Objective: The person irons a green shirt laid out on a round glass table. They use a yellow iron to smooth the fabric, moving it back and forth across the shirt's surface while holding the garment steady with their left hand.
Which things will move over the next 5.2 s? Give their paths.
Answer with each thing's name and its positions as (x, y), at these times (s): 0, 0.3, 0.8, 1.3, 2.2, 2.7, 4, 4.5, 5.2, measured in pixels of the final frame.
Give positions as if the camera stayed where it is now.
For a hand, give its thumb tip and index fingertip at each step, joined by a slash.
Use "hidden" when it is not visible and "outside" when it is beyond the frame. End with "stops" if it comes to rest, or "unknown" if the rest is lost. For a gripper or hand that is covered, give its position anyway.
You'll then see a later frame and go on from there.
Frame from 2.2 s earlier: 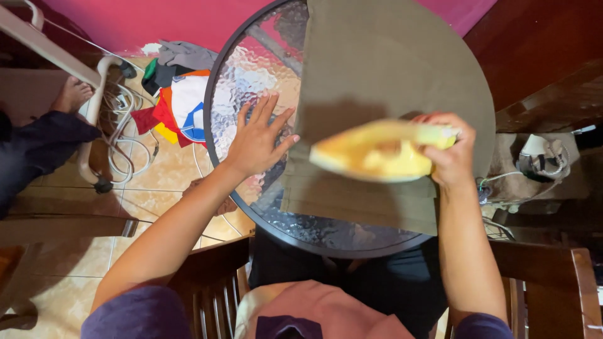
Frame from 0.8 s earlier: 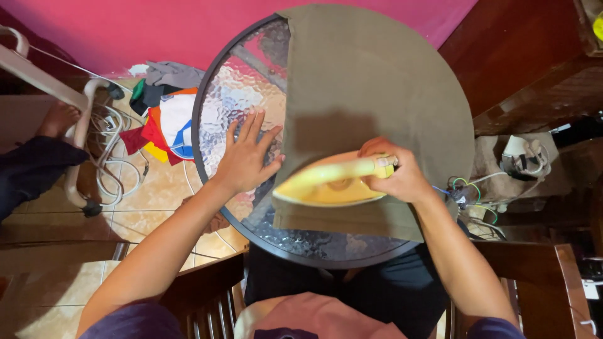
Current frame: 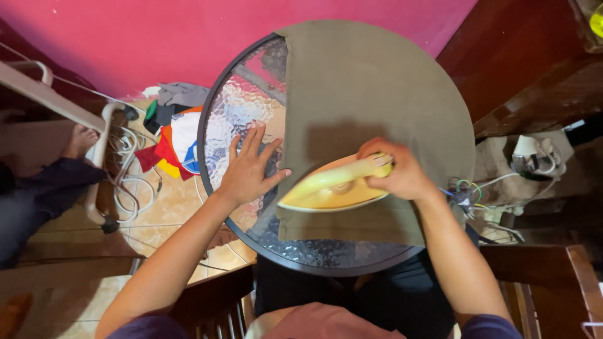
yellow iron: (335, 185) (358, 175) (376, 182) (379, 216) (382, 218) (393, 219) (401, 177) (401, 213) (415, 170)
left hand: (290, 172)/(281, 140) (289, 170)/(280, 140) (284, 167)/(279, 137) (283, 165)/(281, 140) (282, 165)/(280, 140) (281, 163)/(280, 138) (274, 163)/(281, 139) stops
right hand: (364, 178)/(361, 159) (385, 174)/(390, 153) (406, 182)/(413, 162) (406, 211)/(400, 189) (406, 211)/(409, 194) (426, 217)/(420, 195) (428, 174)/(435, 157) (433, 207)/(424, 187) (450, 176)/(466, 159)

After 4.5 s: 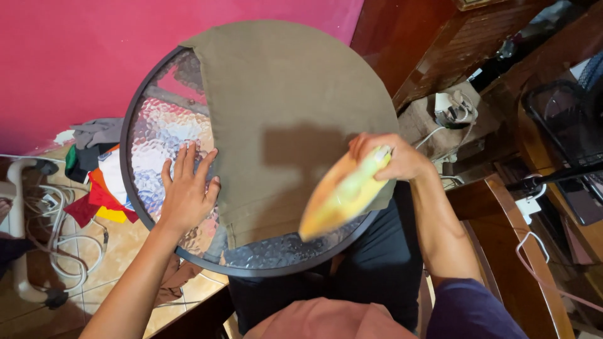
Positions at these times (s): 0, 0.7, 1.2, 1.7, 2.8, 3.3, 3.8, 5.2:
yellow iron: (345, 193) (349, 151) (329, 108) (326, 96) (291, 88) (301, 172) (413, 189) outside
olive green shirt: (298, 130) (298, 130) (298, 130) (298, 130) (305, 117) (301, 122) (302, 117) (269, 174)
left hand: (215, 178)/(215, 152) (215, 179)/(213, 152) (214, 178)/(218, 151) (216, 178)/(218, 152) (218, 179)/(216, 155) (213, 144)/(198, 131) (216, 92)/(205, 96) (314, 266)/(319, 195)
right hand: (369, 179)/(359, 163) (379, 147)/(388, 128) (353, 109)/(360, 90) (349, 99)/(357, 80) (312, 92)/(316, 72) (324, 166)/(318, 145) (442, 200)/(456, 180) (414, 43)/(427, 25)

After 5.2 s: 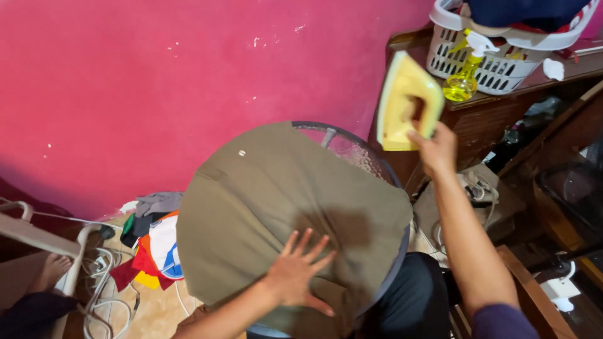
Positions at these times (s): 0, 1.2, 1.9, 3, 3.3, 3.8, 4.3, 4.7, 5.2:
yellow iron: (408, 104) (351, 126) (351, 126) (490, 163) (469, 207) (471, 218) (429, 199) (318, 249) (328, 219)
olive green shirt: (292, 224) (295, 233) (294, 240) (289, 237) (287, 233) (291, 222) (295, 231) (299, 228) (299, 228)
left hand: (329, 319)/(335, 253) (261, 203)/(254, 185) (224, 261)/(201, 244) (426, 203)/(417, 179) (333, 163)/(324, 151) (281, 134)/(269, 128) (186, 205)/(187, 227) (184, 235)/(167, 231) (216, 236)/(186, 220)
right hand: (408, 133)/(416, 121) (379, 167)/(391, 146) (366, 195)/(358, 178) (492, 158)/(507, 165) (478, 207)/(487, 203) (485, 225)/(491, 219) (420, 221)/(431, 202) (312, 244)/(306, 225) (349, 221)/(352, 205)

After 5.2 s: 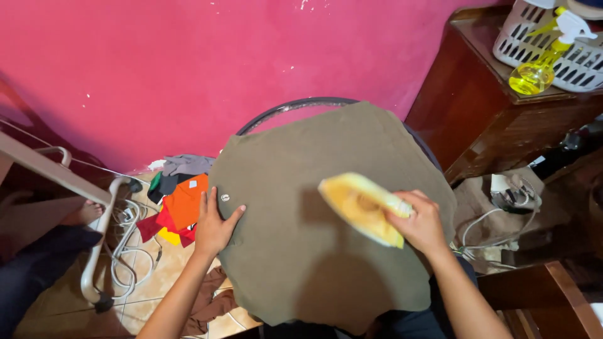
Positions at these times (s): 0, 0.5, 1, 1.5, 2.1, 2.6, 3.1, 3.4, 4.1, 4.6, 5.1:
yellow iron: (363, 208) (357, 205) (496, 128) (304, 220) (318, 160) (307, 160) (338, 147) (354, 167) (369, 196) (377, 150) (346, 181)
left hand: (245, 208)/(216, 188) (239, 204)/(205, 190) (235, 205)/(205, 190) (224, 201)/(204, 190) (221, 201)/(209, 204) (245, 223)/(214, 188) (246, 238)/(212, 192) (247, 233)/(213, 189) (248, 229)/(214, 185) (248, 229)/(214, 186) (244, 221)/(211, 190)
right hand: (384, 213)/(390, 197) (377, 205)/(377, 183) (503, 128)/(527, 124) (332, 210)/(326, 189) (331, 163)/(336, 148) (318, 169)/(326, 149) (349, 155)/(360, 137) (376, 173)/(377, 149) (390, 191)/(383, 169) (388, 154)/(396, 140) (364, 175)/(360, 154)

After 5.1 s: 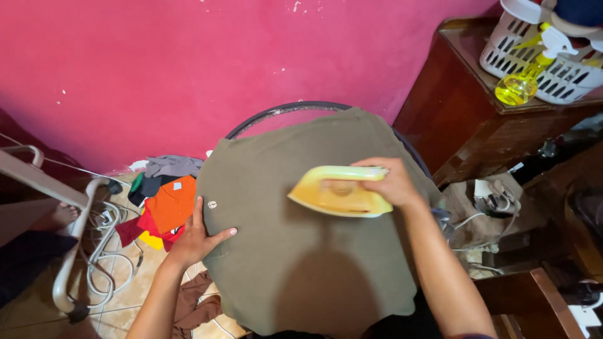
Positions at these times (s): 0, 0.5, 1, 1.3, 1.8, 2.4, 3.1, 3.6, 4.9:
yellow iron: (340, 191) (290, 150) (281, 149) (266, 153) (267, 163) (287, 143) (276, 150) (265, 160) (313, 163)
right hand: (358, 184)/(354, 164) (301, 153)/(309, 136) (294, 151)/(296, 132) (278, 154)/(280, 135) (283, 161)/(281, 141) (297, 147)/(300, 126) (285, 154)/(291, 135) (276, 170)/(277, 142) (331, 159)/(332, 143)

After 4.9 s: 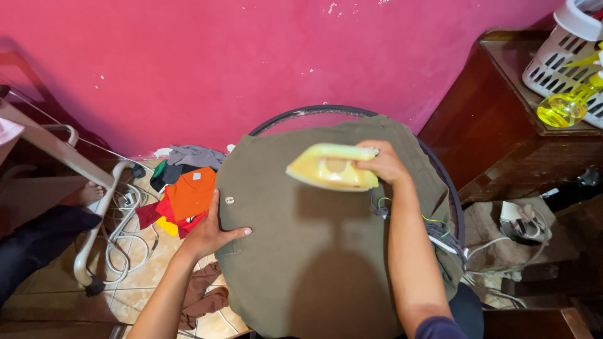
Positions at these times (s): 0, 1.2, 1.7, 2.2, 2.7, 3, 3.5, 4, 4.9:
yellow iron: (334, 168) (379, 147) (372, 145) (339, 147) (361, 142) (370, 145) (369, 144) (367, 150) (373, 155)
left hand: (253, 233)/(218, 191) (251, 234)/(217, 191) (249, 238)/(214, 198) (274, 182)/(249, 155) (284, 160)/(255, 149) (282, 155)/(252, 146) (291, 160)/(274, 143) (232, 305)/(246, 280) (232, 296)/(240, 280)
right hand: (354, 166)/(356, 149) (394, 148)/(402, 138) (385, 145)/(391, 137) (353, 148)/(360, 136) (373, 145)/(380, 137) (381, 147)/(391, 140) (377, 148)/(389, 140) (382, 151)/(391, 144) (388, 158)/(396, 147)

